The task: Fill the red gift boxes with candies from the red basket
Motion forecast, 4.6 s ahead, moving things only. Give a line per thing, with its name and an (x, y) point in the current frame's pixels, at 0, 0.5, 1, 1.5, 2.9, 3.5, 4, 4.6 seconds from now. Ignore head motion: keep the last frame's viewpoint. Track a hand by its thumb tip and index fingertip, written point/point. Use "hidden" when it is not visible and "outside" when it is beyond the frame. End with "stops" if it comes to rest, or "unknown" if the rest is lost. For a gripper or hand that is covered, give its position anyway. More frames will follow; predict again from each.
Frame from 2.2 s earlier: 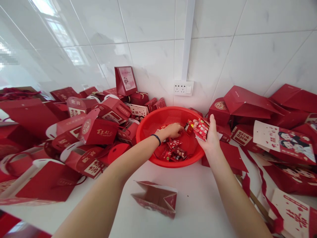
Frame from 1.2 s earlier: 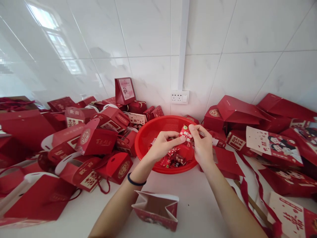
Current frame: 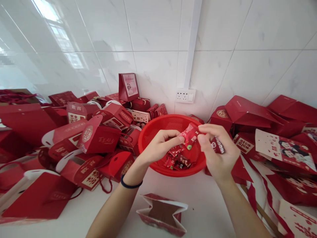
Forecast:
red and pink candy packet: (191, 135) (190, 135) (189, 136) (191, 138) (196, 139) (194, 140) (191, 138) (183, 140)
dark candy bar with white lettering: (218, 145) (214, 137) (215, 138) (218, 139) (218, 137) (214, 137) (211, 136) (198, 138)
left hand: (187, 137)/(182, 147) (188, 140)/(180, 148) (185, 136)/(175, 147) (185, 144)/(181, 144) (192, 142)/(185, 152) (192, 146)/(185, 155) (189, 146)/(182, 153) (182, 146)/(172, 152)
right hand: (199, 134)/(198, 131) (196, 135)/(198, 135) (196, 135)/(198, 136) (197, 138)/(199, 136) (199, 135)/(197, 133) (197, 135)/(193, 133) (194, 133)/(192, 130) (186, 134)/(188, 137)

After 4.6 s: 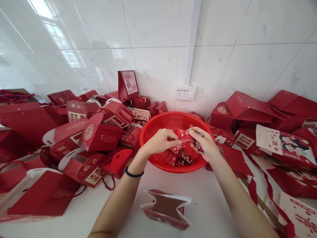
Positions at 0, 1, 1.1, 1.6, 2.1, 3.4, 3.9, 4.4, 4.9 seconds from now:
red and pink candy packet: (185, 136) (185, 136) (185, 137) (187, 138) (195, 136) (194, 134) stops
dark candy bar with white lettering: (199, 134) (200, 134) (200, 134) (203, 135) (217, 135) (214, 137) stops
left hand: (183, 142)/(173, 149) (166, 149)/(175, 149) (164, 155)/(174, 156) (166, 154)/(175, 156) (183, 140)/(189, 132) (185, 132)/(189, 130) (184, 131)/(188, 129) (183, 130)/(186, 132) (184, 130)/(187, 132)
right hand: (187, 130)/(189, 133) (189, 131)/(192, 133) (188, 131)/(191, 134) (190, 129)/(191, 133) (199, 126)/(201, 131) (197, 134)/(194, 128) (198, 134)/(195, 130) (197, 136)/(193, 129) (199, 136)/(194, 128)

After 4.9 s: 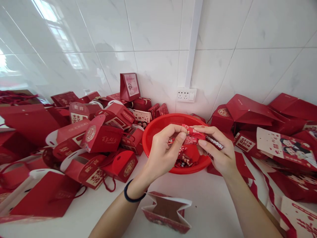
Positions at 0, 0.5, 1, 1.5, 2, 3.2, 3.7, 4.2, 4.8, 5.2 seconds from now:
dark candy bar with white lettering: (214, 142) (214, 142) (214, 142) (214, 142) (214, 142) (215, 141) (215, 141) (216, 141) (215, 143) (222, 141)
left hand: (185, 133)/(188, 135) (185, 132)/(187, 134) (185, 132)/(187, 134) (186, 132)/(188, 135) (188, 132)/(188, 135) (188, 132)/(189, 136) (189, 133)/(189, 135) (189, 134)/(189, 133) (195, 141)/(190, 131) (190, 135)/(186, 127)
right hand: (199, 139)/(195, 131) (198, 140)/(195, 130) (199, 139)/(194, 130) (199, 139)/(195, 130) (199, 138)/(194, 130) (200, 138)/(195, 129) (200, 138)/(194, 130) (200, 137)/(200, 127) (197, 139)/(206, 133) (203, 136)/(206, 125)

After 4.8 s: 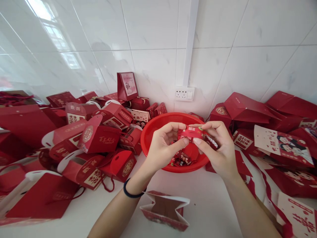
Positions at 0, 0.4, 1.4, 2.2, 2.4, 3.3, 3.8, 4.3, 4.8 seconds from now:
dark candy bar with white lettering: (212, 141) (219, 140) (216, 138) (221, 139) (225, 139) (211, 144) (212, 144) (214, 144) (217, 143)
left hand: (192, 140)/(188, 130) (188, 134)/(183, 126) (190, 134)/(184, 126) (190, 138)/(185, 129) (191, 141)/(187, 132) (192, 139)/(186, 131) (192, 140)/(187, 132) (193, 140)/(187, 131) (186, 133)/(183, 129)
right hand: (195, 137)/(203, 131) (201, 135)/(204, 124) (195, 136)/(201, 128) (200, 132)/(199, 131) (207, 130)/(202, 133) (197, 136)/(194, 143) (198, 135)/(197, 145) (199, 136)/(196, 142) (199, 135)/(196, 134)

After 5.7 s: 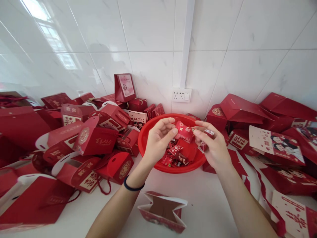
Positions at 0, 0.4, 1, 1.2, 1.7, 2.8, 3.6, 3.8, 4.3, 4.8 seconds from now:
red and pink candy packet: (185, 132) (192, 140) (200, 142) (199, 143) (198, 142) (199, 144) (198, 146) (199, 149) (202, 161) (195, 159)
dark candy bar with white lettering: (210, 132) (196, 139) hidden hidden hidden hidden hidden hidden (206, 140) (200, 142)
small white and pink candy: hidden (158, 139) hidden hidden hidden hidden (175, 135) (181, 131) (190, 136) (185, 136)
left hand: (178, 129)/(175, 122) (191, 148)/(199, 151) (163, 142)/(171, 140) (169, 146)/(173, 140) (163, 133)/(164, 130) (162, 147)/(161, 145) (177, 131)/(176, 130) (184, 124)/(180, 123) (181, 127)/(178, 126) (177, 131)/(174, 132)
right hand: (193, 132)/(195, 123) (192, 127)/(185, 129) (198, 132)/(200, 130) (196, 134)/(199, 131) (196, 135)/(200, 131) (195, 129)/(197, 130) (192, 130)/(194, 130) (192, 130)/(192, 130) (188, 141)/(187, 132) (184, 138)/(187, 137)

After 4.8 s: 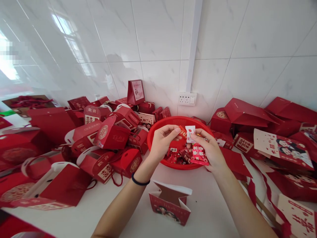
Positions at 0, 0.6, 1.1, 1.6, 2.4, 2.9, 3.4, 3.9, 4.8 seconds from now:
red gift box with wedding couple picture: (170, 204) (170, 204) (173, 196) (180, 181) (180, 185) (180, 184) (180, 183) (181, 181) (179, 170)
red and pink candy packet: (200, 154) (204, 153) (211, 152) (222, 149) (191, 171) hidden hidden hidden hidden
dark candy bar with white lettering: (204, 139) (211, 137) (220, 135) (221, 144) (196, 151) (193, 154) hidden hidden hidden
small white and pink candy: (191, 133) (196, 131) (203, 130) (201, 147) hidden hidden hidden hidden hidden
orange candy packet: (182, 133) (186, 131) (192, 128) (191, 152) hidden hidden hidden hidden hidden
left hand: (183, 129)/(180, 130) (179, 139)/(178, 135) (166, 175)/(170, 188) (171, 176)/(178, 170) (173, 184)/(177, 170) (174, 182)/(179, 168) (173, 183)/(180, 167) (170, 169)/(179, 173) (173, 144)/(179, 148)
right hand: (189, 134)/(192, 136) (194, 133)/(196, 133) (202, 131)/(204, 131) (201, 149)/(203, 149) (180, 149)/(177, 151) (179, 147)/(175, 148) (185, 142)/(183, 152) (194, 153)/(191, 147) (191, 148)/(185, 145)

